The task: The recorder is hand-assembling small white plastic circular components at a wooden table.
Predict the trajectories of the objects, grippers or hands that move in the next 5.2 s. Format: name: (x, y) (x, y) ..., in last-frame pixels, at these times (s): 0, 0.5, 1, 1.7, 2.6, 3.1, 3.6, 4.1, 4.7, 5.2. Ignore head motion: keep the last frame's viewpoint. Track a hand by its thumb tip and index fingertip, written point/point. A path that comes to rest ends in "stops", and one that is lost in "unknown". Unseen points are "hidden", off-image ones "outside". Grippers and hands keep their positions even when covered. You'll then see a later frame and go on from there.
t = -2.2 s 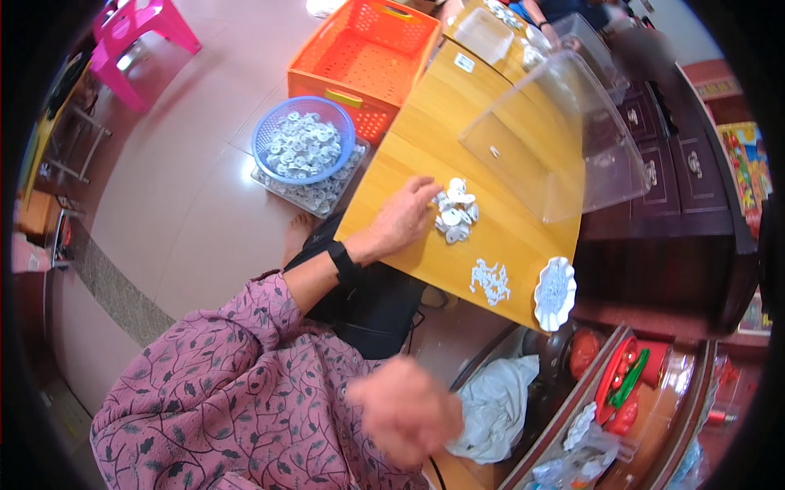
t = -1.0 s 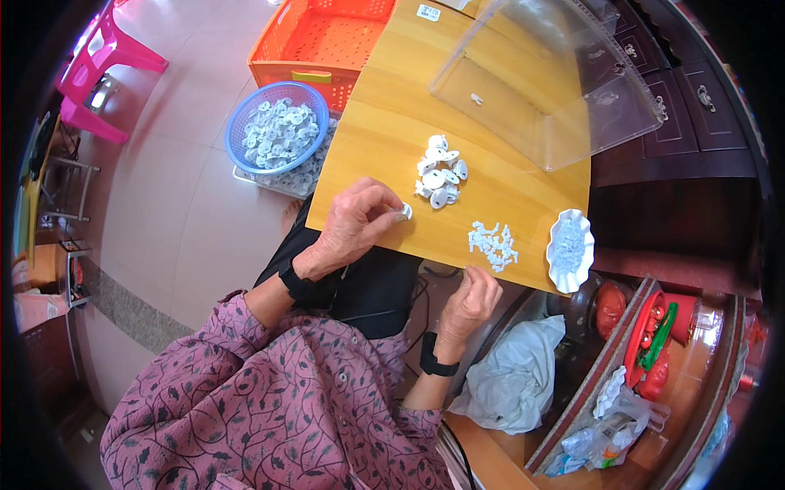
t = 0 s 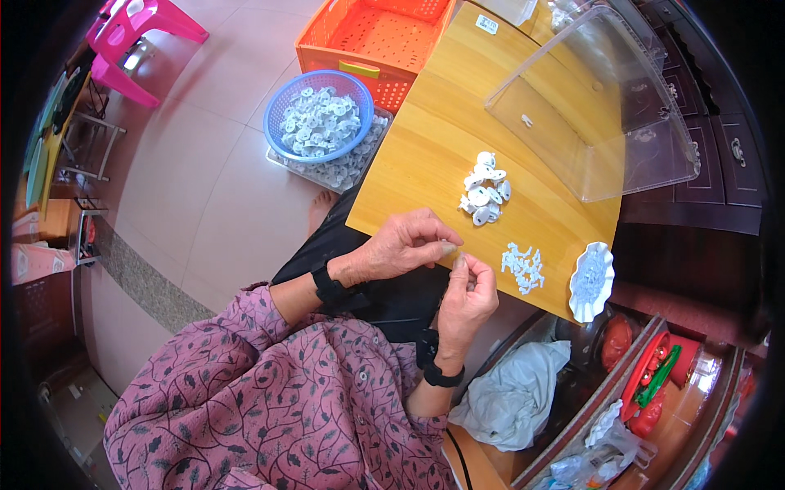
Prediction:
left hand: (447, 249)/(456, 243) (451, 262)/(452, 253) (448, 246)/(448, 246) (430, 230)/(446, 227) (434, 242)/(448, 231) (434, 247)/(449, 235) (436, 259)/(448, 247) (436, 251)/(450, 240) (432, 249)/(444, 239) (322, 103)/(320, 101)
right hand: (460, 260)/(462, 261) (460, 265)/(466, 262) (462, 262)/(470, 251) (455, 255)/(472, 247) (450, 254)/(470, 246) (448, 254)/(466, 246) (448, 257)/(461, 249) (455, 256)/(469, 247) (448, 252)/(462, 248) (470, 272)/(479, 268)

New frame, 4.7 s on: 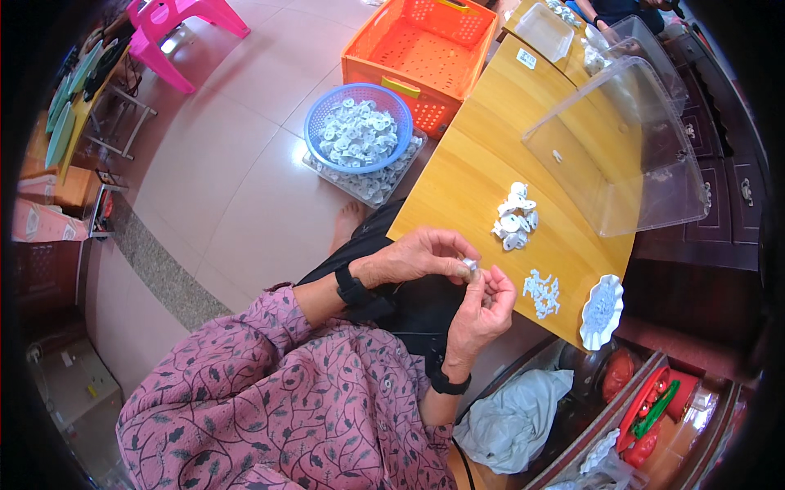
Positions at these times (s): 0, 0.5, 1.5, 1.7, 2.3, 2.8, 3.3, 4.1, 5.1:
left hand: (466, 268)/(477, 260) (373, 116)/(368, 113) (480, 247)/(479, 239) (482, 251)/(480, 243) (426, 339)/(434, 331) (374, 333)/(383, 324) (343, 331)/(349, 324) (385, 308)/(387, 293) (484, 251)/(491, 238)
right hand: (479, 273)/(491, 270) (495, 294)/(502, 291) (500, 304)/(510, 294) (504, 299)/(512, 290) (505, 296)/(510, 294) (505, 293)/(509, 292) (503, 288)/(509, 287) (502, 299)/(507, 293) (501, 300)/(503, 293)

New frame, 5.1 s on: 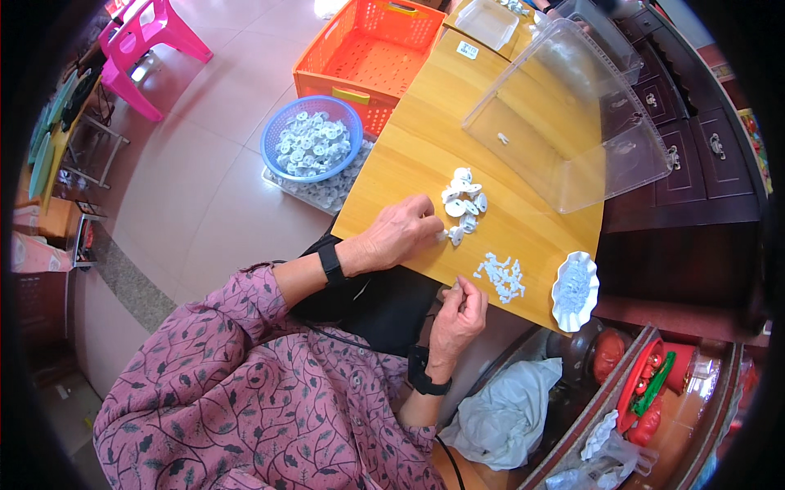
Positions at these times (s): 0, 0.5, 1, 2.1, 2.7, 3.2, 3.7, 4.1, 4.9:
white plastic disc: (440, 234) (447, 246) (436, 255) (428, 263) stops
small white plastic pin: (459, 278) (451, 266) (446, 267) hidden hidden hidden hidden hidden hidden
left hand: (433, 239)/(439, 226) (434, 255)/(444, 243) (431, 266)/(443, 241) (420, 265)/(435, 251) stops
right hand: (458, 287)/(460, 280) (454, 273)/(462, 261) (446, 270)/(459, 257) (437, 275)/(450, 259) (434, 276)/(444, 256) (430, 276)/(441, 259) (429, 276)/(438, 272) (429, 274)/(433, 276) (428, 271)/(425, 276)

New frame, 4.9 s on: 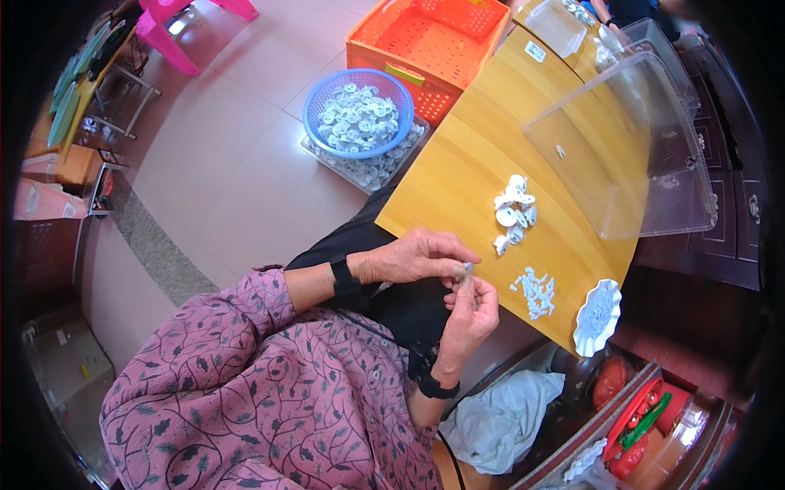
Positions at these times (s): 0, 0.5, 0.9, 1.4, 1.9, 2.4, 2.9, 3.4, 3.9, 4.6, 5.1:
white plastic disc: (467, 269) (392, 131) hidden hidden hidden hidden hidden hidden hidden hidden hidden
white plastic disc: (500, 244) (500, 244) (500, 244) (500, 244) (499, 249) (489, 258) (475, 267) (474, 275) (474, 279) (470, 276) (466, 277)
small white plastic pin: hidden hidden hidden (512, 288) (492, 292) (491, 288) (489, 284) (483, 279) hidden hidden hidden
left hand: (459, 268)/(474, 261) (384, 125)/(392, 120) (399, 140)/(400, 131) (485, 250)/(488, 235) (492, 255)/(504, 235) (480, 270)/(490, 247) (466, 277)/(485, 256) (464, 286)/(484, 265) (464, 286)/(480, 268) (462, 287)/(477, 266) (458, 288)/(473, 269)
right hand: (468, 277)/(463, 280) (472, 283)/(471, 284) (491, 299)/(492, 300) (499, 298)/(509, 287) (479, 298)/(488, 293) (493, 297)/(498, 297) (497, 290)/(502, 281) (483, 286)/(492, 281) (484, 286)/(493, 282) (480, 284)/(490, 280) (475, 286)/(484, 280)

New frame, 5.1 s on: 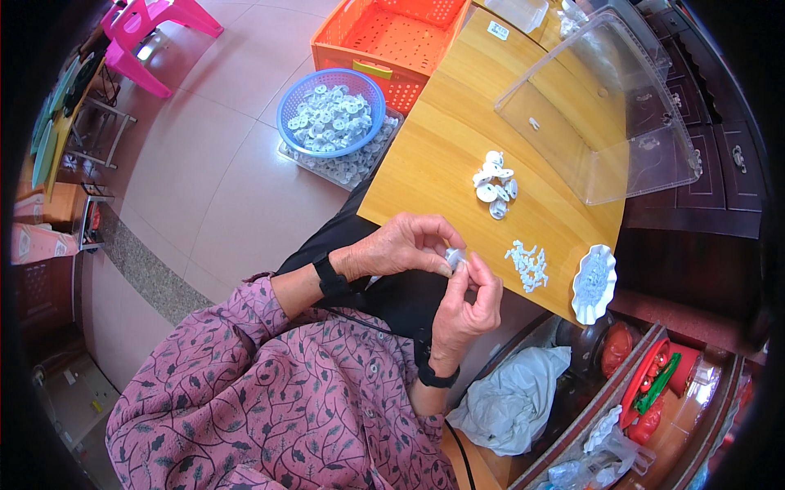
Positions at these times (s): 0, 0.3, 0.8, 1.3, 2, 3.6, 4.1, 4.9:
right hand: (464, 266)/(472, 258) (463, 267)/(471, 259) (457, 263)/(465, 257) (460, 262)/(464, 265) (459, 262)/(459, 264) (438, 472)/outside outside (498, 275)/(507, 266)

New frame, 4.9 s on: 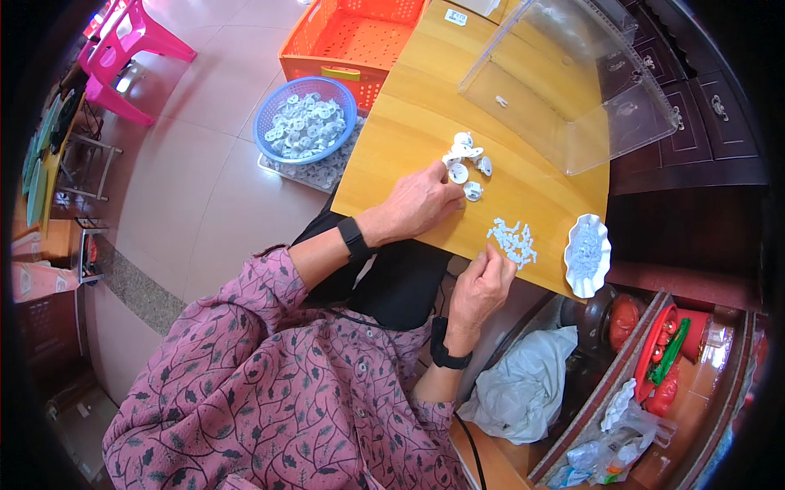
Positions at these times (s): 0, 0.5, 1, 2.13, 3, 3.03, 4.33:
white plastic disc: hidden hidden hidden (433, 214) (434, 223) (434, 224) (429, 238)
small white plastic pin: hidden (474, 234) hidden hidden (446, 235) (445, 235) hidden
left hand: (456, 206)/(461, 193) (437, 218)/(436, 209) (432, 218)/(434, 208) (427, 219)/(428, 210) (421, 221)/(421, 217) (422, 225)/(422, 218) (421, 248)/(431, 226)
right hand: (483, 255)/(490, 246) (471, 249)/(477, 237) (468, 250)/(476, 238) (456, 252)/(463, 243) (450, 241)/(453, 235) (451, 241)/(453, 235) (442, 245)/(445, 245)

